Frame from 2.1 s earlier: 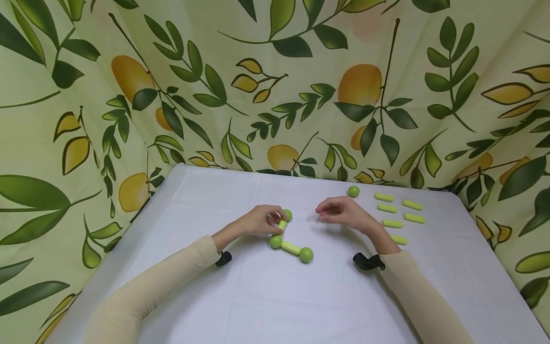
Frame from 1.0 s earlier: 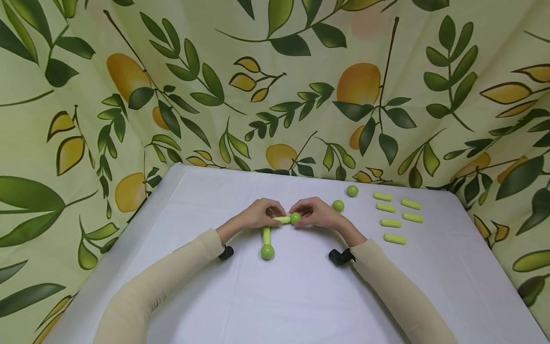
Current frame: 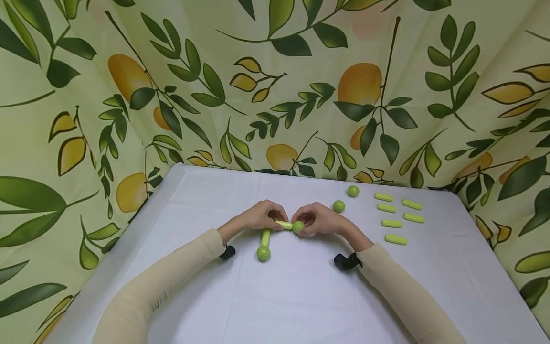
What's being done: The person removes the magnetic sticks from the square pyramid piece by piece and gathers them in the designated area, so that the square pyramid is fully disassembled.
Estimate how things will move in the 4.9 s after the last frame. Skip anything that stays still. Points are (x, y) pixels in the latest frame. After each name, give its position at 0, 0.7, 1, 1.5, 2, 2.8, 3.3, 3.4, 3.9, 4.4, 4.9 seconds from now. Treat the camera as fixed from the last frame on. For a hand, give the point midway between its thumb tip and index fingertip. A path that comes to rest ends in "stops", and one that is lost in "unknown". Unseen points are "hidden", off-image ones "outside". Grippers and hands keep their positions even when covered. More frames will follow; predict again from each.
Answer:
green magnetic ball: (298, 227) (310, 228) (318, 230) (349, 223) (360, 211) (356, 209) stops
left hand: (287, 228) (282, 227) (282, 227) (283, 227) (283, 227) (283, 227) (283, 227) (283, 227) (285, 228) (283, 226) (275, 223)
right hand: (298, 231) (310, 232) (319, 232) (351, 225) (362, 212) (358, 209) (360, 208) (361, 207) (371, 207) (360, 217) (339, 227)

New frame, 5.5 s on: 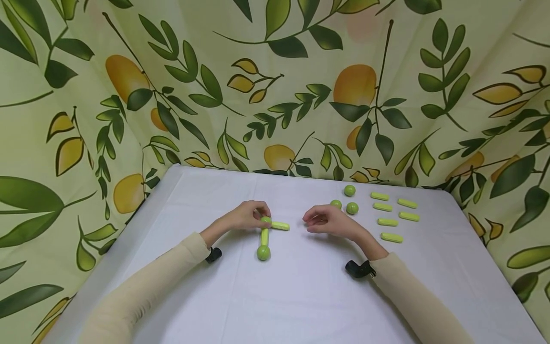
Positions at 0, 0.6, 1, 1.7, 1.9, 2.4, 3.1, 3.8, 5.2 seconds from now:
lime magnetic stick: (280, 226) (280, 225) (279, 225) (282, 228) (285, 226) (313, 226) (365, 225) (403, 225) (412, 228)
right hand: (309, 227) (289, 226) (285, 227) (286, 230) (290, 230) (320, 230) (374, 230) (413, 229) (425, 224)

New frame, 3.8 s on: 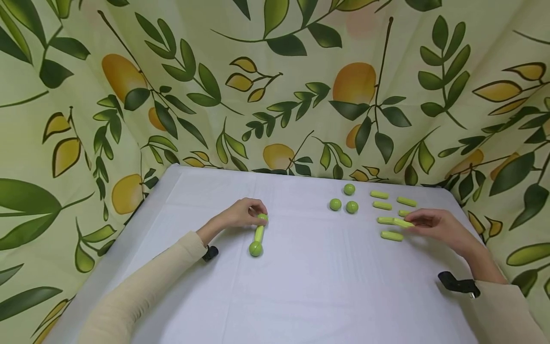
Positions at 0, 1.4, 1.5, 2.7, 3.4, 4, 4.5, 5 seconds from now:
green magnetic ball: (262, 219) (263, 219) (263, 219) (279, 221) (294, 226) (291, 225) stops
lime magnetic stick: (260, 234) (259, 234) (259, 234) (273, 236) (283, 238) (282, 233) (275, 228) (274, 227)
green magnetic ball: (255, 249) (256, 249) (256, 249) (268, 252) (273, 248) (268, 246) (260, 236) hidden
left hand: (268, 221) (268, 222) (268, 222) (285, 224) (299, 227) (282, 236) (275, 230) (277, 231)
right hand: (413, 227) (424, 223) (423, 222) (363, 218) (332, 221) (311, 224) (297, 225) (289, 227)

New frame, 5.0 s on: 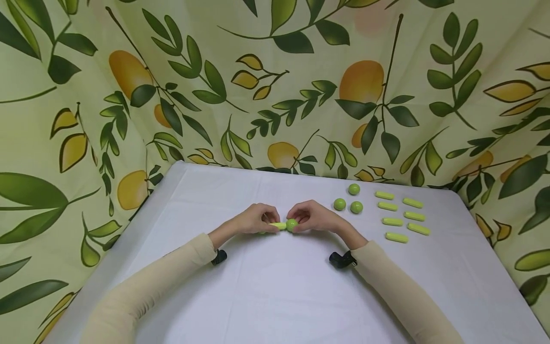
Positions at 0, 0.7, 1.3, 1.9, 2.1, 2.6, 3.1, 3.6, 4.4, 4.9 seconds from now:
green magnetic ball: (292, 226) (295, 232) (314, 230) (340, 226) stops
left hand: (280, 230) (283, 234) (279, 233) (279, 233) (279, 233) (279, 233) (279, 233) (280, 234) (272, 235) (266, 233)
right hand: (293, 227) (296, 236) (316, 233) (342, 228) (345, 228) (348, 228) (351, 225) (349, 221) (316, 218) (302, 225)

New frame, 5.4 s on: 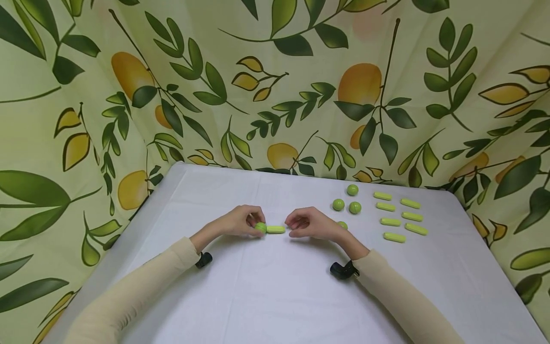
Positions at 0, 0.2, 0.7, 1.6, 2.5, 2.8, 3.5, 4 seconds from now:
lime magnetic stick: (276, 229) (276, 229) (276, 230) (281, 235) (331, 241) (356, 244) (404, 241) (420, 243)
right hand: (290, 232) (285, 231) (280, 235) (286, 239) (339, 245) (364, 248) (415, 246) (431, 246)

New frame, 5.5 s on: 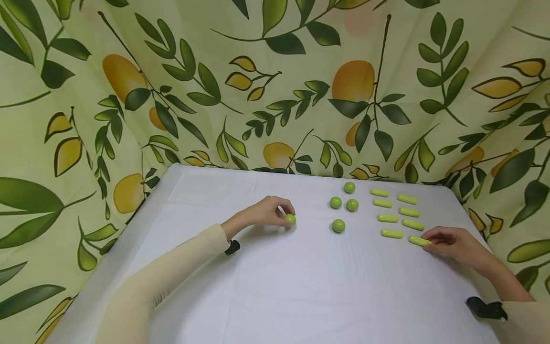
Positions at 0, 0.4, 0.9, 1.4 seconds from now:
green magnetic ball: (290, 220) (314, 212) (325, 213) (325, 212)
left hand: (295, 222) (320, 215) (331, 214) (329, 212)

